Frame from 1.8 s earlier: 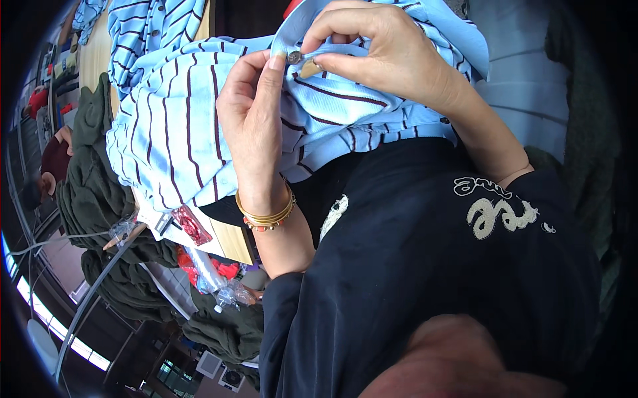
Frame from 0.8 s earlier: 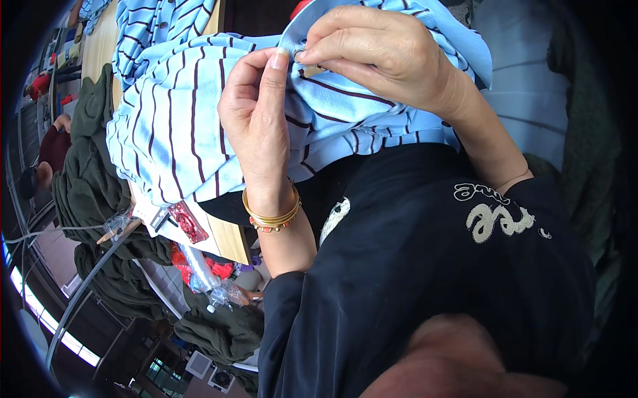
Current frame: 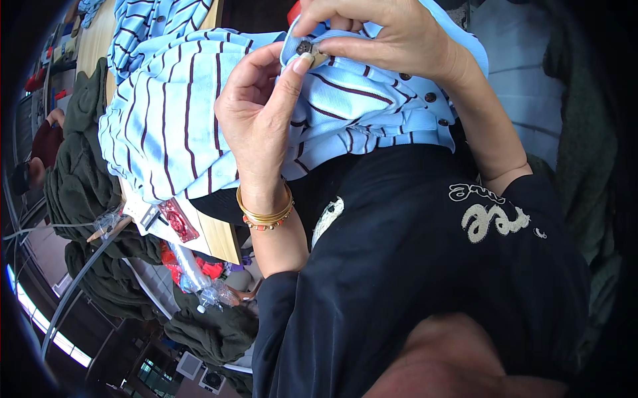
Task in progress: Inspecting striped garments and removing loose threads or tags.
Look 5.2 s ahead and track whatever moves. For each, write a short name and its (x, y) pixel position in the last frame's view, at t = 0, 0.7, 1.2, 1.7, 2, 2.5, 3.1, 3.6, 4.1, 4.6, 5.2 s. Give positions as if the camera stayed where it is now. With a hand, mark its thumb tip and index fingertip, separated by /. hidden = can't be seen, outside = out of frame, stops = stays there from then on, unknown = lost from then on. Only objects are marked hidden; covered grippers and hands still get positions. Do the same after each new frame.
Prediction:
light blue striped buttoned cardigan: (304, 111) (312, 113) (323, 113) (327, 110) (330, 109) (330, 109) (329, 103) (334, 102) (327, 100) (326, 98) (333, 90)
left hand: (304, 65)/(291, 41) (311, 61)/(298, 44) (320, 67)/(307, 52) (315, 67)/(302, 55) (319, 69)/(304, 58) (315, 69)/(302, 62) (319, 65)/(310, 47) (316, 69)/(305, 59) (296, 58)/(280, 57) (289, 55)/(282, 51) (321, 34)/(310, 27)
right hand: (329, 45)/(308, 28) (330, 50)/(310, 36) (339, 60)/(327, 43) (341, 55)/(327, 37) (347, 59)/(331, 41) (347, 61)/(337, 43) (351, 53)/(351, 44) (348, 54)/(341, 42) (346, 56)/(319, 21) (378, 73)/(341, 38) (372, 60)/(344, 41)

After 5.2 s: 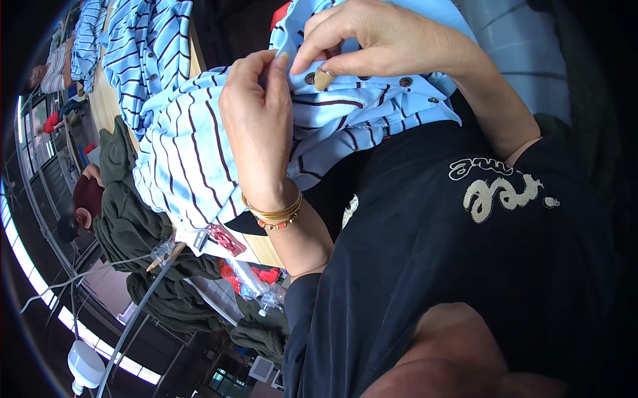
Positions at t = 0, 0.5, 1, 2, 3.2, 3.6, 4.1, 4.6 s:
light blue striped buttoned cardigan: (309, 111) (302, 113) (297, 121) (296, 118) (318, 122) (306, 116) stops
left hand: (284, 63)/(276, 58) (259, 57)/(270, 56) (249, 59)/(261, 57) (247, 62)/(258, 55) (250, 65)/(253, 52) (255, 59)/(265, 46) (264, 60)/(270, 47) (270, 60)/(273, 47)
right hand: (326, 78)/(298, 69) (316, 85)/(293, 72) (312, 78)/(286, 69) (304, 57)/(257, 56) (331, 84)/(297, 74) (316, 53)/(283, 64) (308, 41)/(283, 53) (307, 43)/(280, 53)

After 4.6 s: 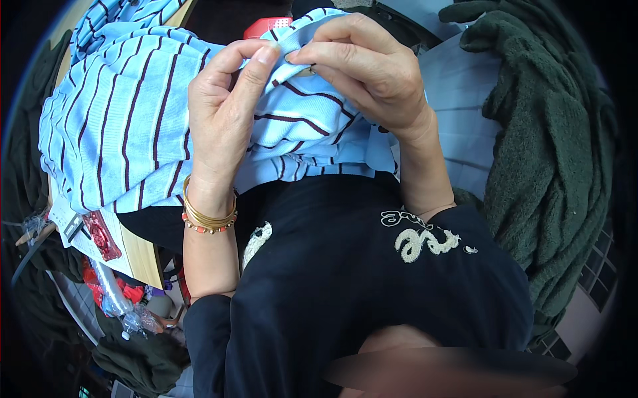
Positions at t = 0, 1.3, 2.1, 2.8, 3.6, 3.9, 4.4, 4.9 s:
light blue striped buttoned cardigan: (274, 124) (291, 133) (302, 130) (301, 127) (306, 108) (295, 112) stops
left hand: (276, 57)/(281, 48) (302, 80)/(298, 59) (298, 86)/(296, 70) (294, 79)/(287, 64) (286, 45)/(269, 33) (315, 42)/(296, 41) (305, 37)/(303, 46) (304, 44)/(308, 40)
right hand: (313, 63)/(295, 57) (325, 78)/(319, 51) (323, 88)/(328, 63) (324, 76)/(326, 62) (373, 71)/(364, 51) (354, 64)/(348, 51) (356, 70)/(350, 53) (353, 61)/(350, 55)

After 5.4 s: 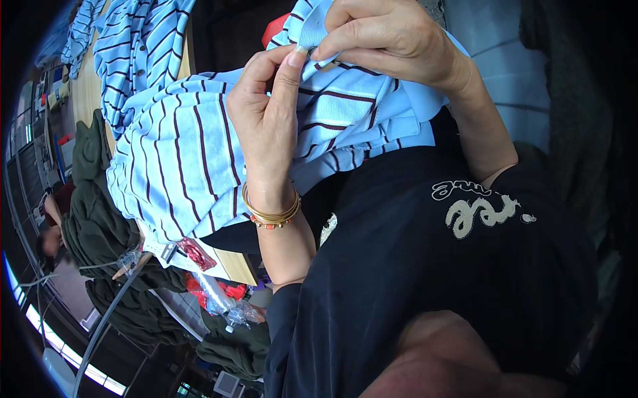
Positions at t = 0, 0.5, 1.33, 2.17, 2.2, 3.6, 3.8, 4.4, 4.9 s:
light blue striped buttoned cardigan: (309, 124) (311, 129) (328, 130) (332, 130) (331, 130) (333, 97) (324, 93) (335, 96) (340, 98)
left hand: (296, 57)/(302, 54) (320, 63)/(305, 50) (327, 64)/(313, 49) (320, 63)/(304, 55) (319, 63)/(303, 54) (313, 38)/(290, 39) (324, 13)/(294, 17) (340, 11)/(335, 13) (320, 19)/(327, 17)
right hand: (330, 49)/(319, 47) (332, 48)/(310, 38) (345, 59)/(333, 41) (340, 61)/(330, 45) (340, 58)/(330, 42) (387, 30)/(374, 18) (377, 31)/(363, 22) (376, 20)/(364, 15) (373, 18)/(367, 12)

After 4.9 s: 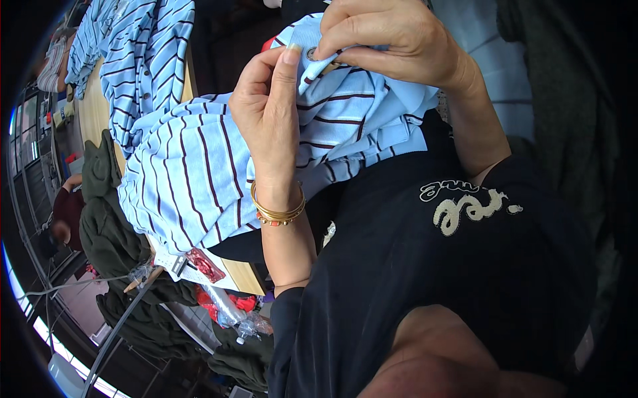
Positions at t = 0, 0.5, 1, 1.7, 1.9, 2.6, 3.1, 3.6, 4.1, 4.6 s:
light blue striped buttoned cardigan: (311, 127) (246, 147) (267, 122) (252, 118) (253, 118) (260, 115) (267, 107) (265, 110) (272, 127) (323, 109)
left hand: (288, 56)/(297, 51) (308, 44)/(314, 44) (363, 25)/(351, 22) (358, 35)/(346, 29) (359, 35)/(343, 29) (369, 41)/(355, 25) (365, 33)/(351, 23) (365, 38)/(354, 21) (353, 40)/(333, 35) (309, 53)/(295, 41)
right hand: (331, 50)/(323, 47) (350, 43)/(332, 38) (381, 1)/outside (379, 11)/(359, 0) (380, 8)/outside (383, 15)/(375, 4) (382, 4)/outside (377, 19)/(375, 7) (365, 27)/(358, 14) (330, 39)/(323, 28)

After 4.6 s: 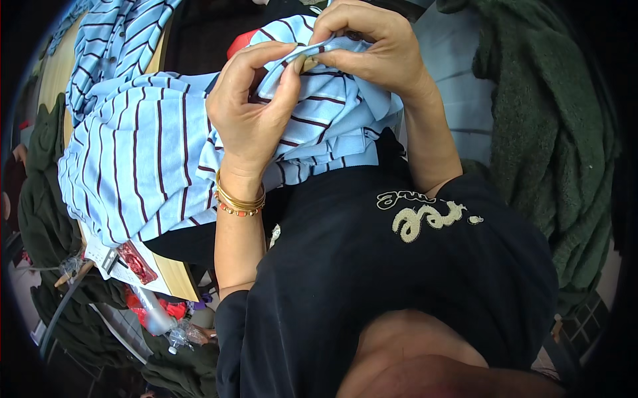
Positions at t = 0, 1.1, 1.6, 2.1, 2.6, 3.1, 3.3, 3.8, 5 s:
light blue striped buttoned cardigan: (294, 124) (291, 122) (284, 123) (295, 124) (295, 122) (291, 113) (285, 114) (295, 112) (296, 133)
left hand: (294, 65)/(286, 49) (287, 68)/(281, 50) (290, 68)/(282, 52) (291, 72)/(284, 57) (285, 64)/(280, 56) (305, 41)/(286, 36) (327, 20)/(293, 23) (317, 38)/(310, 39) (331, 49)/(323, 41)
right hand: (320, 56)/(319, 44) (319, 49)/(318, 35) (317, 55)/(315, 41) (314, 60)/(314, 47) (311, 62)/(307, 52) (363, 45)/(354, 34) (355, 46)/(344, 36) (358, 51)/(349, 41) (343, 46)/(335, 38)

